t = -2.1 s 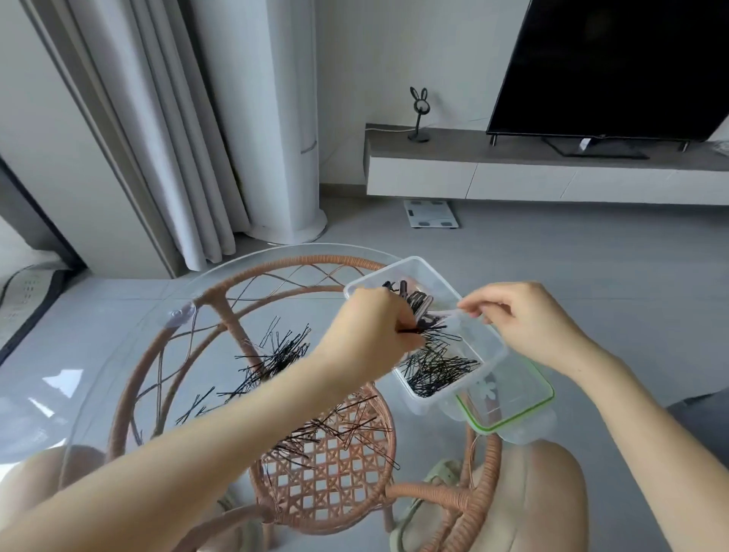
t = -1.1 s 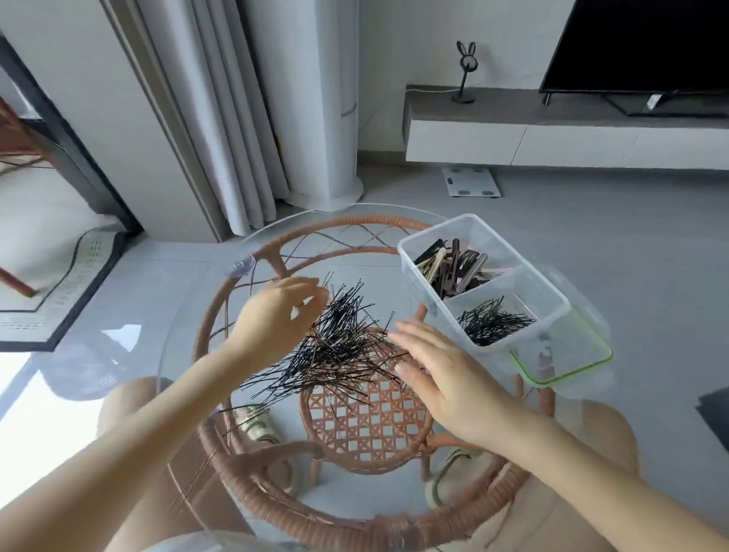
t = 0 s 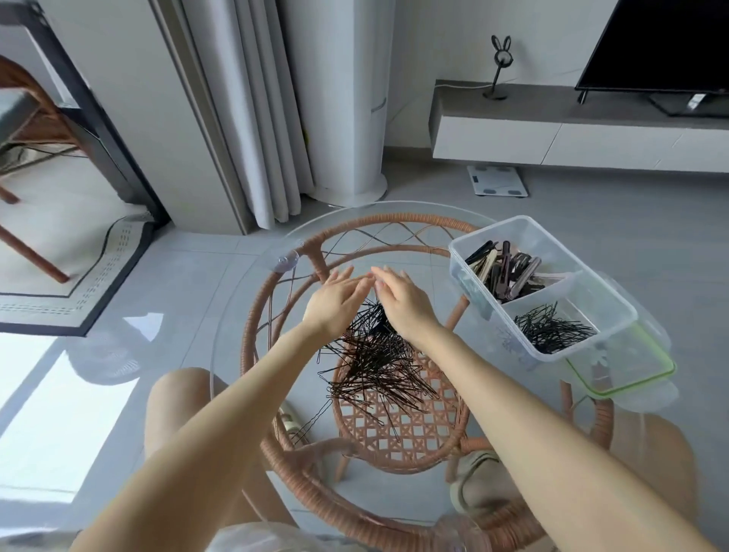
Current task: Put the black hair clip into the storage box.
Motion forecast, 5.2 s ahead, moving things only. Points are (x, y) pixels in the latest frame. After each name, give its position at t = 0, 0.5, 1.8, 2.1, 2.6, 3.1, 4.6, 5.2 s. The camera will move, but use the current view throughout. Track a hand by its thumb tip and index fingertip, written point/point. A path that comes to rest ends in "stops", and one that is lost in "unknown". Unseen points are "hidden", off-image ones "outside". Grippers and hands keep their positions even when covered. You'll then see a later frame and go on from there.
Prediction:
pile of black hairpins: (374, 355) (377, 365) (390, 363) (387, 364) (396, 367) (396, 367) (379, 358) (381, 369)
bunch of black hairpins: hidden hidden (447, 300) (539, 280) (544, 324) hidden hidden hidden
bunch of black hairpins: hidden hidden hidden hidden (373, 341) (504, 304) hidden hidden
left hand: (370, 281)/(373, 275) (372, 381)/(365, 324) (351, 364)/(346, 361) (347, 352)/(331, 358) (370, 338)/(364, 339) (506, 298)/(485, 309) (351, 330)/(334, 304) (374, 321)/(388, 321)
right hand: (377, 282)/(372, 268) (390, 407)/(394, 318) (454, 295)/(441, 287) (546, 285)/(536, 274) (546, 322)/(541, 313) (586, 290)/(575, 291) (410, 339)/(414, 321) (380, 291)/(371, 275)

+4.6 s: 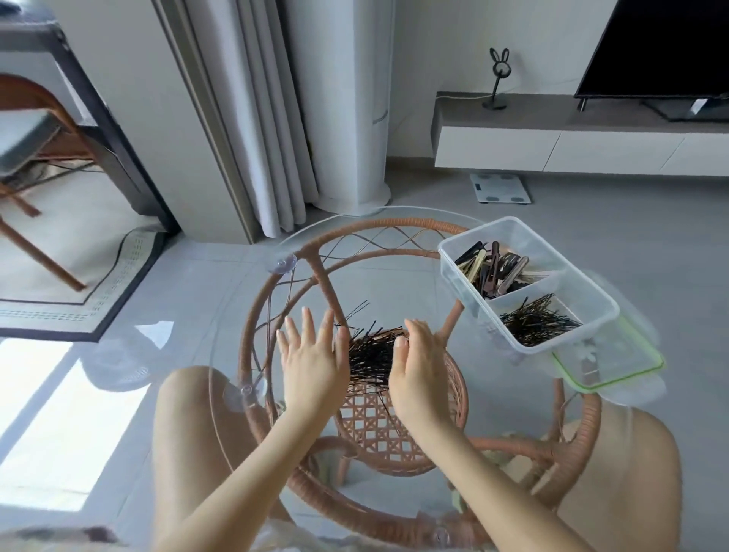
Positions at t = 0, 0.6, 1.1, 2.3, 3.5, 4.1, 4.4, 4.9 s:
pile of black hairpins: (371, 355) (373, 366) (364, 373) (376, 372) (366, 376) stops
bunch of black hairpins: hidden hidden hidden (410, 326) (535, 316) hidden hidden hidden
bunch of black hairpins: hidden hidden hidden hidden (374, 325) (532, 269) (561, 321) hidden
left hand: (342, 327)/(328, 303) (364, 318)/(379, 319) (374, 384)/(348, 321) (368, 388)/(359, 352) (377, 331)/(366, 323) (530, 274)/(501, 278) (544, 318)/(532, 314) (482, 293)/(485, 287)
right hand: (400, 335)/(404, 319) (372, 290)/(364, 275) (371, 425)/(361, 336) (420, 324)/(410, 322) (538, 307)/(527, 300) (596, 285)/(582, 277) (601, 292)/(586, 287) (567, 290)/(543, 281)

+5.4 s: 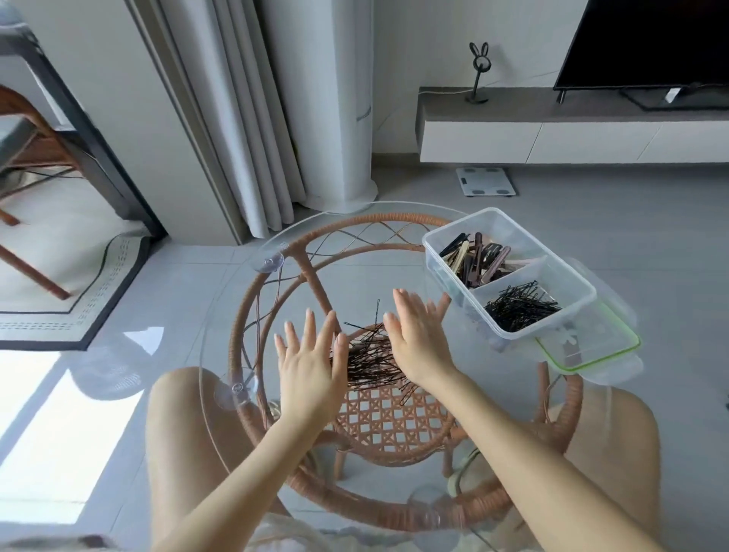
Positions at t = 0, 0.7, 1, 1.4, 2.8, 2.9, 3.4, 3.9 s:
pile of black hairpins: (370, 360) (371, 374) (370, 374) (359, 367) (384, 361) (384, 361) (384, 361) hidden
bunch of black hairpins: hidden hidden hidden hidden (414, 303) (446, 290) (543, 288) (540, 297)
left hand: (346, 333)/(334, 307) (366, 338)/(357, 316) (364, 422)/(367, 328) (362, 380)/(362, 357) (400, 296)/(384, 305) (430, 283)/(406, 299) (526, 276)/(509, 295) (519, 304)/(506, 307)
right hand: (389, 309)/(397, 287) (376, 417)/(384, 322) (371, 402)/(372, 332) (373, 368)/(370, 364) (510, 307)/(506, 303) (515, 309)/(514, 296) (565, 285)/(556, 284) (566, 274)/(563, 289)

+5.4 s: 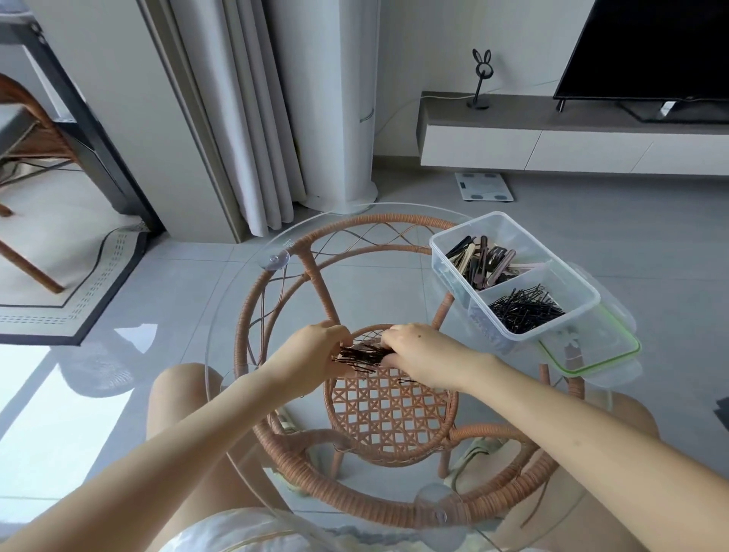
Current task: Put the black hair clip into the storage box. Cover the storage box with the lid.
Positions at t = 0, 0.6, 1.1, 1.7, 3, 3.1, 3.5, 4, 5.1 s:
clear plastic storage box: (514, 280) (514, 280) (514, 280) (514, 280) (514, 280) (514, 280) (514, 280) (514, 280) (413, 328)
green-rimmed lid with flower print: (585, 333) (585, 333) (585, 333) (585, 333) (585, 333) (585, 333) (585, 333) (585, 333) (564, 308)
pile of black hairpins: (363, 356) (390, 362) (403, 354) (562, 271) hidden hidden hidden hidden hidden
bunch of black hairpins: hidden (473, 277) (519, 308) hidden hidden hidden hidden hidden hidden
few black hairpins: hidden hidden hidden hidden (386, 362) (391, 363) (481, 320) hidden hidden
few black hairpins: hidden hidden hidden hidden (334, 369) (342, 360) (374, 365) (483, 293) hidden
left hand: (357, 364)/(354, 336) (377, 359)/(378, 344) (370, 350)/(379, 348) (505, 284)/(486, 291) (314, 359)/(321, 361) (325, 346)/(329, 348) (358, 353)/(365, 343) (448, 284)/(462, 283) (334, 288)/(346, 262)
right hand: (380, 356)/(394, 360) (479, 283)/(489, 282) (523, 312)/(527, 307) (570, 268)/(561, 249) (394, 360)/(406, 370) (404, 362)/(406, 364) (490, 323)/(498, 330) (531, 294)/(528, 295) (522, 332)/(540, 325)

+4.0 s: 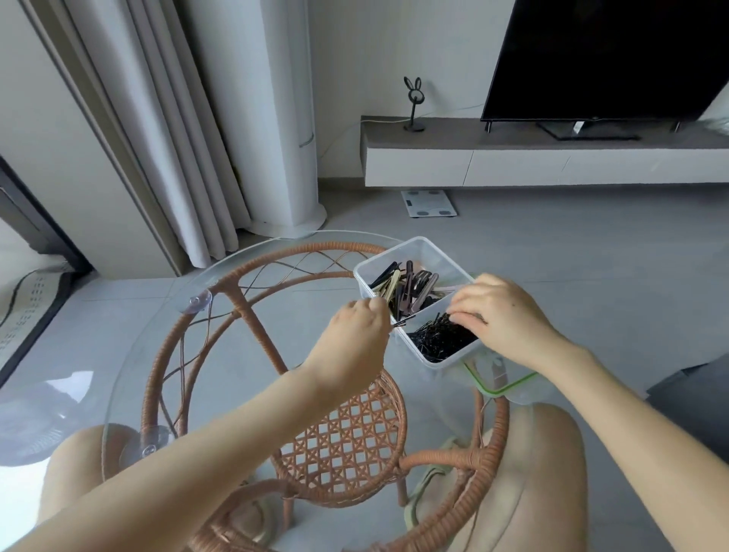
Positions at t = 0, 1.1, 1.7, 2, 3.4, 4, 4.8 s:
clear plastic storage box: (428, 305) (341, 363) (337, 350) (328, 356) stops
green-rimmed lid with flower print: (501, 364) (483, 329) (482, 333) (459, 266) (324, 341) stops
left hand: (365, 317)/(380, 315) (251, 330)/(266, 299) (247, 328)/(258, 294) (254, 288)/(258, 309) (244, 314)/(226, 315) (261, 314)/(227, 355) (243, 314)/(243, 325)
right hand: (451, 317)/(449, 319) (447, 356)/(465, 346) (489, 435)/(474, 404) (541, 228)/(527, 221) (397, 318)/(430, 306) (389, 334)/(419, 366) (382, 336)/(416, 372)

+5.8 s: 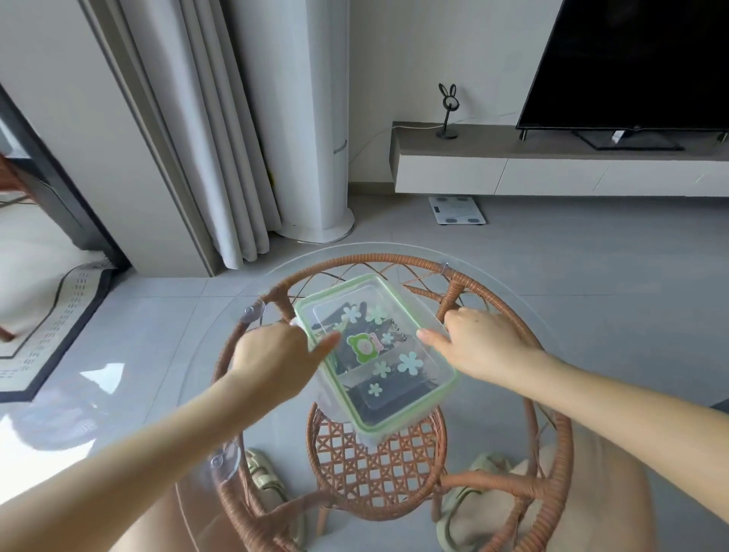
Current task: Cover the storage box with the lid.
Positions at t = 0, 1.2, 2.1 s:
clear plastic storage box: (374, 360) (197, 377) (254, 448)
green-rimmed lid with flower print: (374, 349) (195, 372) (253, 445)
left hand: (338, 329)/(290, 366) (168, 435)/(147, 413) (201, 460)/(209, 449)
right hand: (414, 321)/(452, 344) (231, 401)/(259, 416) (393, 346)/(402, 323)

